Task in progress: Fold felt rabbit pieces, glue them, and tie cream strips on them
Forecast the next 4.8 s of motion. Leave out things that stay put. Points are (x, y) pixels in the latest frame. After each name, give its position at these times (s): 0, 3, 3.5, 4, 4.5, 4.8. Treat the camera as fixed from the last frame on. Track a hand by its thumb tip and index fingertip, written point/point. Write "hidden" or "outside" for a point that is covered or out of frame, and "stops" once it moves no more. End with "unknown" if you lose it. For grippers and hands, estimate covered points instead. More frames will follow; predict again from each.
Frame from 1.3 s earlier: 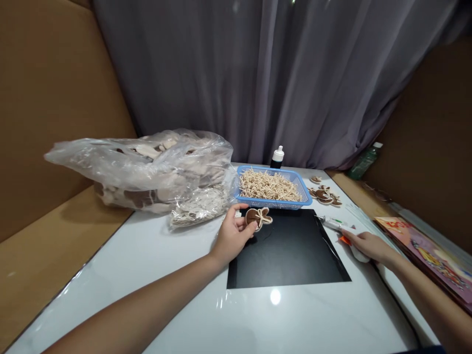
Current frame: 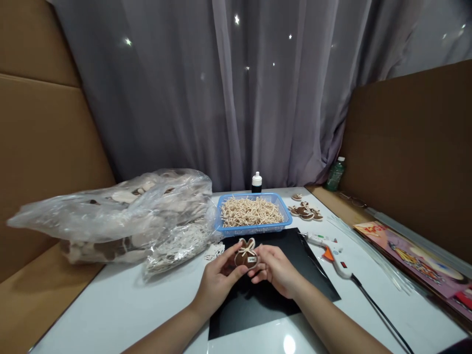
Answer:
right hand: (255, 249)/(248, 260) (241, 288)/(230, 289) (249, 250)/(246, 251) (246, 257)/(247, 261) (245, 264)/(250, 259) (244, 265)/(250, 259)

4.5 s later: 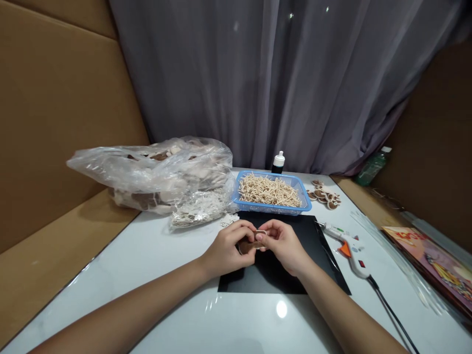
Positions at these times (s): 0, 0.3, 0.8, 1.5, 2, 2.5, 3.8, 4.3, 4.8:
plain brown and cream felt rabbit piece: (251, 243) (254, 239) (254, 244) (271, 231) (272, 237) (275, 242) (280, 260) (274, 241) (280, 240)
left hand: (251, 249)/(252, 246) (250, 244)/(251, 248) (252, 245)/(254, 240) (271, 234)/(267, 225) (274, 241)/(266, 230) (276, 246)/(268, 233) (274, 259)/(286, 263) (275, 246)/(274, 229) (283, 242)/(276, 233)
right hand: (255, 236)/(260, 232) (254, 237)/(260, 232) (271, 216)/(274, 215) (272, 244)/(268, 253) (280, 239)/(276, 249) (279, 245)/(272, 260) (274, 219)/(271, 225) (278, 248)/(277, 262) (284, 249)/(294, 263)

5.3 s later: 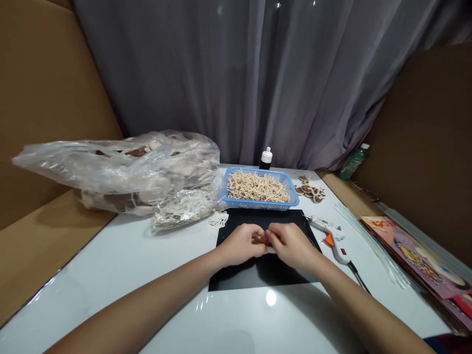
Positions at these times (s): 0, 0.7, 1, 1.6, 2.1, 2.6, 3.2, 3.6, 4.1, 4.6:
plain brown and cream felt rabbit piece: (265, 243) (265, 250) (259, 241) (264, 237) (260, 243) (261, 231) (261, 234) (263, 236) (266, 239) (267, 238)
left hand: (266, 250)/(267, 244) (262, 254)/(263, 245) (258, 252)/(264, 243) (266, 235)/(262, 231) (262, 253)/(264, 249) (265, 233)/(259, 230) (264, 236)/(264, 235) (266, 239)/(266, 236) stops
right hand: (270, 236)/(274, 245) (263, 238)/(270, 246) (267, 249)/(265, 255) (269, 242)/(270, 253) (269, 247)/(272, 257) (273, 243)/(276, 256) (273, 235)/(271, 230) (273, 235)/(270, 241) (275, 239)/(270, 241) (273, 240)/(271, 243)

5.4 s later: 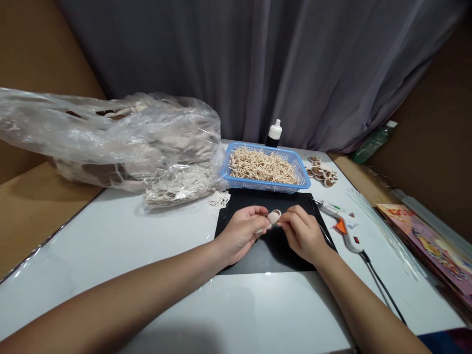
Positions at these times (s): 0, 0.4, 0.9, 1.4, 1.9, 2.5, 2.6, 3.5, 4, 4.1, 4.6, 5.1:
plain brown and cream felt rabbit piece: (271, 219) (269, 220) (252, 188) (257, 191) (259, 202) (261, 198) (260, 195) (263, 207) (261, 206) (258, 203) (254, 202) (251, 204)
left hand: (274, 221)/(269, 214) (274, 221)/(264, 205) (254, 189)/(234, 179) (261, 191)/(239, 185) (267, 201)/(247, 194) (264, 201)/(249, 191) (263, 199)/(247, 190) (267, 210)/(253, 198) (264, 206)/(251, 198) (259, 201)/(246, 192) (253, 201)/(248, 192) (255, 204)/(251, 198)
right hand: (282, 221)/(278, 223) (274, 210)/(261, 200) (266, 197)/(257, 202) (270, 196)/(257, 201) (270, 196)/(260, 201) (275, 197)/(264, 202) (275, 198)/(265, 204) (266, 196)/(260, 203) (270, 194)/(269, 201) (270, 195)/(271, 203) (263, 191)/(255, 187) (255, 202)/(259, 209)

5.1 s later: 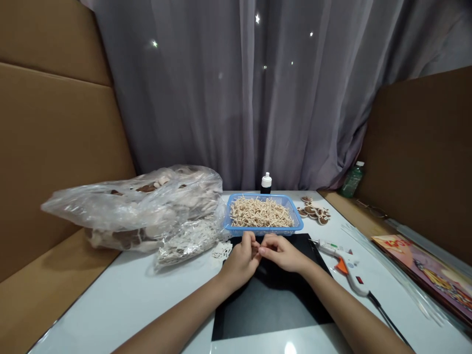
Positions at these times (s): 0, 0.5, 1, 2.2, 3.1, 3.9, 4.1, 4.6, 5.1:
plain brown and cream felt rabbit piece: (257, 251) (255, 250) (258, 255) (265, 255) (249, 238) (259, 249) (259, 251) (257, 252) (271, 264)
left hand: (260, 251)/(256, 245) (259, 249)/(246, 240) (262, 258)/(254, 247) (271, 262)/(258, 243) (259, 234)/(251, 235) (265, 252)/(267, 252) (266, 252)/(264, 254) (262, 255)/(259, 264) (282, 272)/(280, 273)
right hand: (259, 249)/(264, 255) (261, 252)/(255, 253) (265, 258)/(263, 259) (270, 246)/(270, 253) (269, 251)/(264, 244) (271, 245)/(273, 251) (266, 251)/(266, 258) (268, 254)/(269, 260) (270, 253)/(269, 257)

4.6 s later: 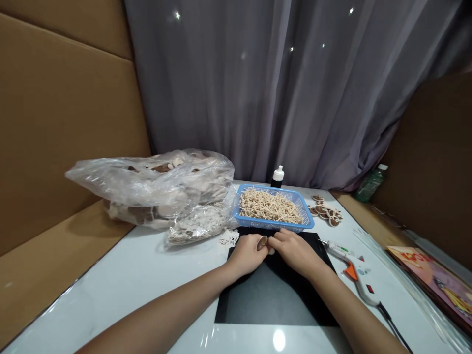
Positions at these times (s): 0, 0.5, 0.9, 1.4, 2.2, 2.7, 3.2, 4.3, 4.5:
plain brown and cream felt rabbit piece: (263, 243) (278, 257) (265, 243) (276, 247) (271, 238) (279, 240) (281, 240) (274, 242) (278, 254)
left hand: (268, 246)/(264, 254) (290, 267)/(287, 267) (279, 254)/(267, 241) (280, 250)/(280, 245) (282, 245)/(269, 235) (285, 249)/(275, 236) (283, 246)/(276, 234) (279, 246)/(280, 248) (281, 254)/(282, 261)
right hand: (274, 246)/(274, 253) (276, 245)/(274, 249) (289, 261)/(292, 272) (282, 240)/(277, 241) (285, 236)/(279, 239) (287, 242)/(284, 250) (286, 239)/(281, 248) (292, 235)/(288, 239) (289, 235)/(281, 240)

